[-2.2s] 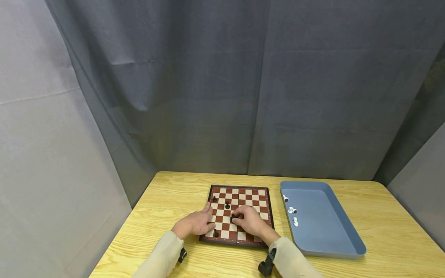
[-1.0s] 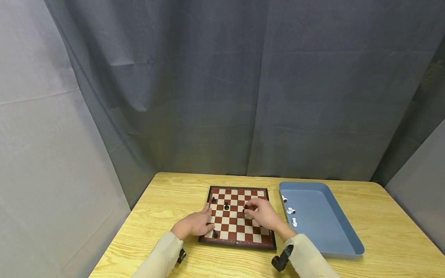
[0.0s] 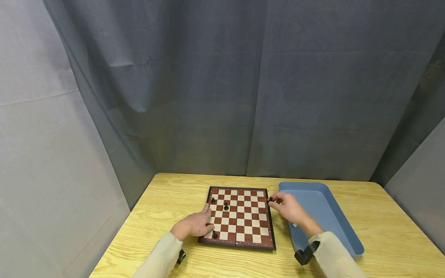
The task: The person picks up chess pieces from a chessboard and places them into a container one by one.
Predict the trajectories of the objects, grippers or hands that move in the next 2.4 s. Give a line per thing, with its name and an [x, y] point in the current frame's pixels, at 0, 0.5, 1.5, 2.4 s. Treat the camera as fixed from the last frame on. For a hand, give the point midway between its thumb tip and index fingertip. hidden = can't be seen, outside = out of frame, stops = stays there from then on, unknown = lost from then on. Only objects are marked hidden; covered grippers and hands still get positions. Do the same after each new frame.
black chess piece: [272, 200] [284, 200] [303, 203] [306, 213]
right hand: [274, 200] [287, 200] [304, 203] [300, 202]

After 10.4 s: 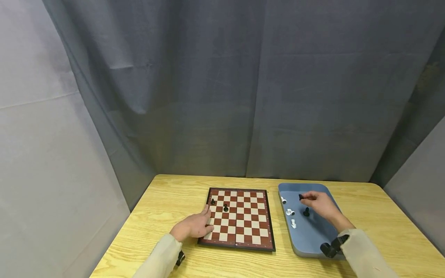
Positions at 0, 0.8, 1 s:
black chess piece: [302, 197] [296, 210] [296, 210]
right hand: [305, 197] [300, 195] [292, 194]

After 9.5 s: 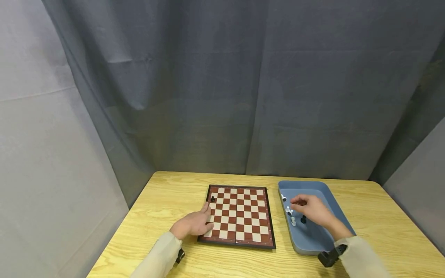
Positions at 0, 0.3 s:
right hand: [293, 202] [282, 199]

